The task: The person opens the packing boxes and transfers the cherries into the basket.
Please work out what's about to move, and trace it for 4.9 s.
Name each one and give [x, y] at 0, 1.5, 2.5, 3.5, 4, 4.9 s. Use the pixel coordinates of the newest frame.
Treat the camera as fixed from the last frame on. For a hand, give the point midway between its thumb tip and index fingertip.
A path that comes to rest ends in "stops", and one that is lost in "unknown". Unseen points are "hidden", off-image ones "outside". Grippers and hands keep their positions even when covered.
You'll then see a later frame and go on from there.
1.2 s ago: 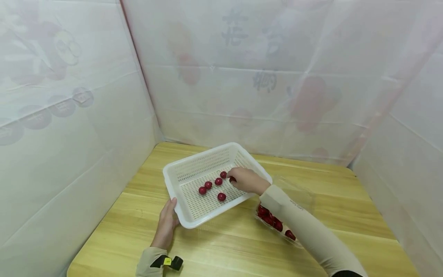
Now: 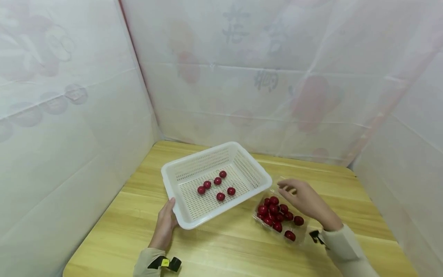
red cherry: hidden hidden hidden [291, 214] [279, 174] [237, 183]
right hand: [281, 191] [282, 221] [281, 224] [290, 219] [278, 175] [236, 186]

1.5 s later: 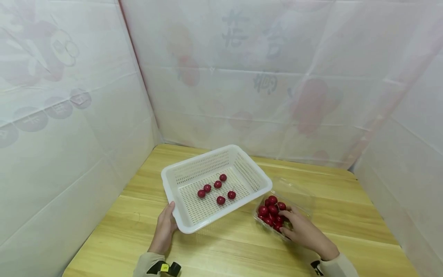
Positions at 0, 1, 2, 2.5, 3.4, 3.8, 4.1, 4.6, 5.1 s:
red cherry: hidden hidden [292, 218] [280, 177] [237, 187] [242, 193] stops
right hand: [283, 225] [282, 228] [291, 223] [279, 178] [236, 189] [236, 190] [251, 185] [289, 220] [283, 224]

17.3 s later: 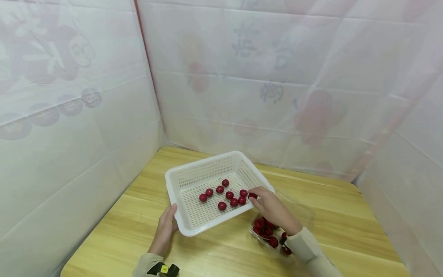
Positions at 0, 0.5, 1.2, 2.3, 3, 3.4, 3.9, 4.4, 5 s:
clear plastic cherry box: [281, 225] [285, 234] [291, 243] [284, 238] stops
red cherry: hidden hidden hidden hidden [281, 249] [290, 245] [307, 223] [277, 189] [245, 191]
right hand: [251, 199] [272, 210] [295, 249] [273, 247] [276, 248] [285, 247] [299, 224] [274, 192] [244, 195]

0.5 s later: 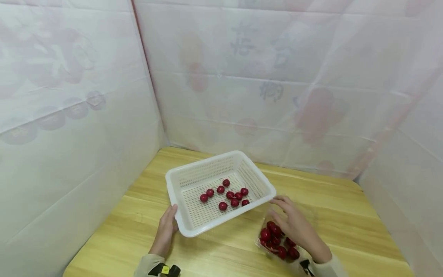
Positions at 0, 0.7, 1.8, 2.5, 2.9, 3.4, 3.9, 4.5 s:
clear plastic cherry box: [286, 234] [293, 243] [285, 238] stops
red cherry: hidden hidden hidden [282, 249] [291, 245] [308, 222] [277, 188] [245, 191]
right hand: [273, 210] [297, 249] [275, 247] [278, 248] [286, 247] [300, 223] [274, 192] [245, 195]

